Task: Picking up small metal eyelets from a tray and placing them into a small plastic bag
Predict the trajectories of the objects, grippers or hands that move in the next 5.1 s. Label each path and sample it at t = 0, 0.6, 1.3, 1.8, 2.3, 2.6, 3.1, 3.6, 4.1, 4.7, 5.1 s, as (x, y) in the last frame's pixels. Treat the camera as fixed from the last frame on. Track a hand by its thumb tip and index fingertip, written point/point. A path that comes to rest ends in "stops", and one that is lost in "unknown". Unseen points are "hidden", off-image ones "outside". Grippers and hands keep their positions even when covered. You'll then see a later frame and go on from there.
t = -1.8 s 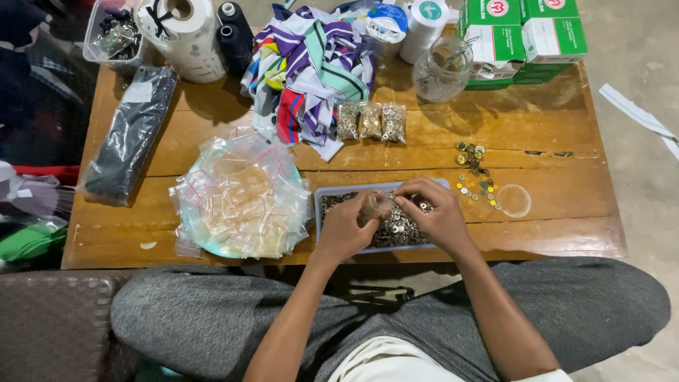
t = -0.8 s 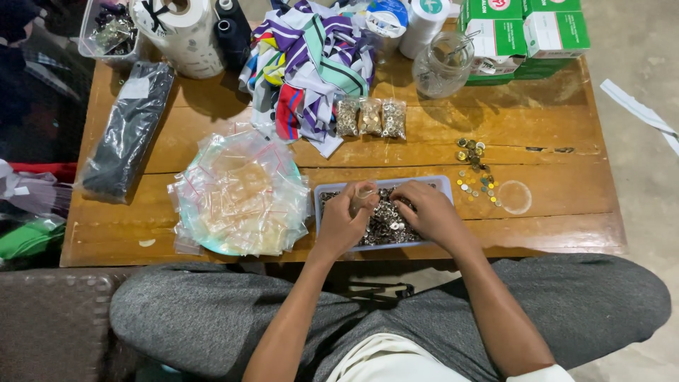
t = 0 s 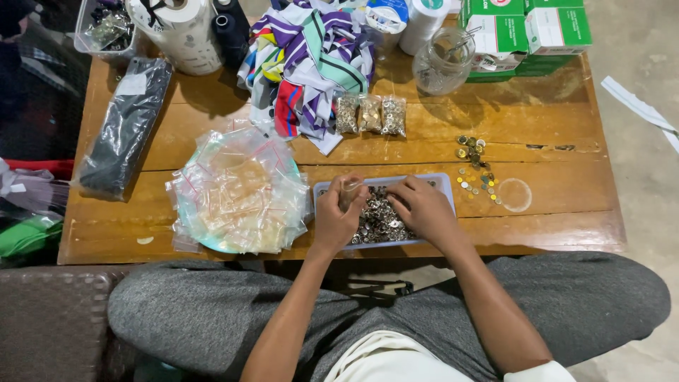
small clear plastic bag: (350, 194) (355, 195) (368, 198) (343, 181) (342, 182) (348, 187) (353, 190) (373, 205) (332, 187) (335, 189) (341, 192)
left hand: (366, 191)/(362, 183) (371, 193)/(368, 186) (381, 207)/(377, 180) (362, 187)/(347, 161) (359, 185)/(347, 163) (365, 191)/(352, 166) (371, 193)/(361, 169) (384, 214)/(381, 196) (352, 180)/(343, 172) (353, 182)/(345, 172) (361, 185)/(352, 177)
right hand: (389, 202)/(387, 191) (384, 210)/(381, 200) (399, 191)/(391, 181) (376, 203)/(370, 193) (375, 202)/(369, 194) (374, 209)/(371, 200) (386, 221)/(384, 220) (392, 196)/(388, 192) (379, 205)/(369, 192) (401, 217)/(393, 207) (410, 209)/(397, 196)

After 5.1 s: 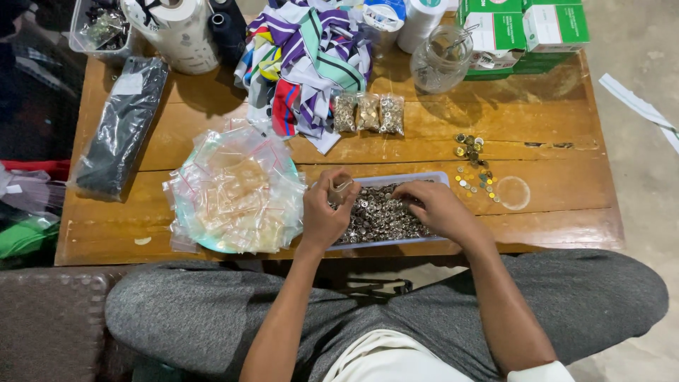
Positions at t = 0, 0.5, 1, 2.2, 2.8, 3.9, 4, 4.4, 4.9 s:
small clear plastic bag: (338, 191) (345, 195) (351, 197) (360, 198) (369, 204) (360, 188) (359, 190) (365, 199) (350, 193)
left hand: (358, 184)/(350, 176) (367, 191)/(358, 181) (373, 194)/(363, 185) (375, 200)/(367, 186) (376, 214)/(375, 189) (374, 199)/(362, 174) (372, 197)/(362, 175) (383, 205)/(377, 189) (366, 193)/(364, 182)
right hand: (408, 207)/(394, 194) (404, 207)/(387, 195) (404, 197)/(392, 186) (392, 206)/(389, 200) (382, 196)/(379, 190) (378, 220)/(377, 207) (382, 215)/(377, 204) (392, 195)/(388, 186) (389, 194)/(383, 187)

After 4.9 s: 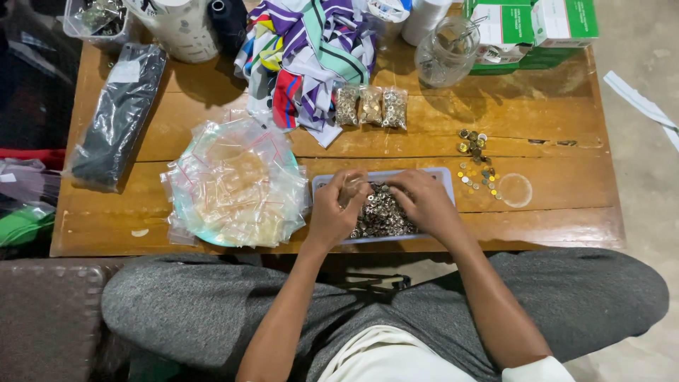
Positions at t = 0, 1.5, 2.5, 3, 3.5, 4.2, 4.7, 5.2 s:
small clear plastic bag: (352, 188) (369, 194) (353, 182) (370, 197) (359, 190) stops
left hand: (369, 188)/(366, 177) (374, 203)/(372, 187) (370, 190)/(360, 174) (378, 209)/(378, 183) (379, 195)/(373, 185) (375, 193)/(369, 184) stops
right hand: (391, 189)/(385, 182) (390, 191)/(387, 184) (378, 212)/(372, 201) (388, 195)/(387, 182) (377, 205)/(373, 185) (394, 202)/(382, 191) (397, 203)/(382, 183) (399, 203)/(385, 182)

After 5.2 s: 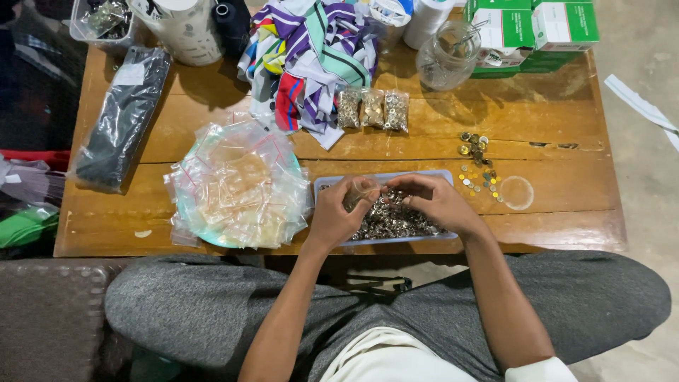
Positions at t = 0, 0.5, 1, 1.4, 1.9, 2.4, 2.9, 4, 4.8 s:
small clear plastic bag: (359, 193) (359, 194) (361, 193) (362, 193) (363, 193) (363, 195) (343, 182) (352, 186) (361, 192)
left hand: (378, 196)/(371, 189) (380, 196)/(373, 188) (379, 196)/(371, 190) (379, 196)/(373, 191) (381, 199)/(374, 190) (378, 198)/(378, 190) (356, 180)/(351, 162) (372, 189)/(361, 164) (381, 206)/(375, 183)
right hand: (401, 205)/(387, 184) (399, 202)/(387, 187) (399, 195)/(390, 185) (399, 198)/(395, 188) (400, 192)/(398, 185) (400, 184)/(391, 180) (381, 221)/(374, 215) (381, 212)/(374, 206) (433, 172)/(431, 191)

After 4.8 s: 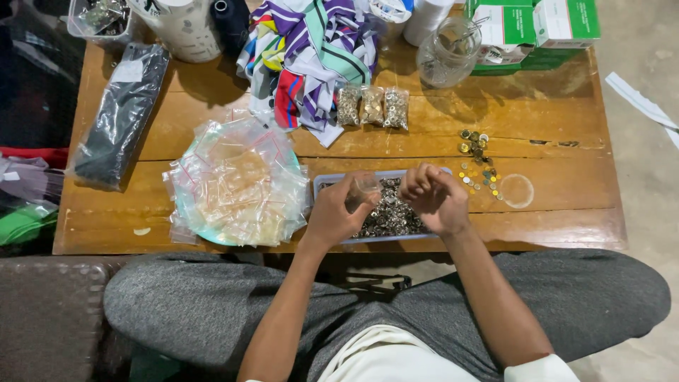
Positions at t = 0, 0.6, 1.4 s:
left hand: (382, 204)/(375, 181) (377, 194)/(369, 173) (372, 189)/(367, 171)
right hand: (434, 171)/(432, 189) (394, 198)/(420, 185) (406, 189)/(408, 179)

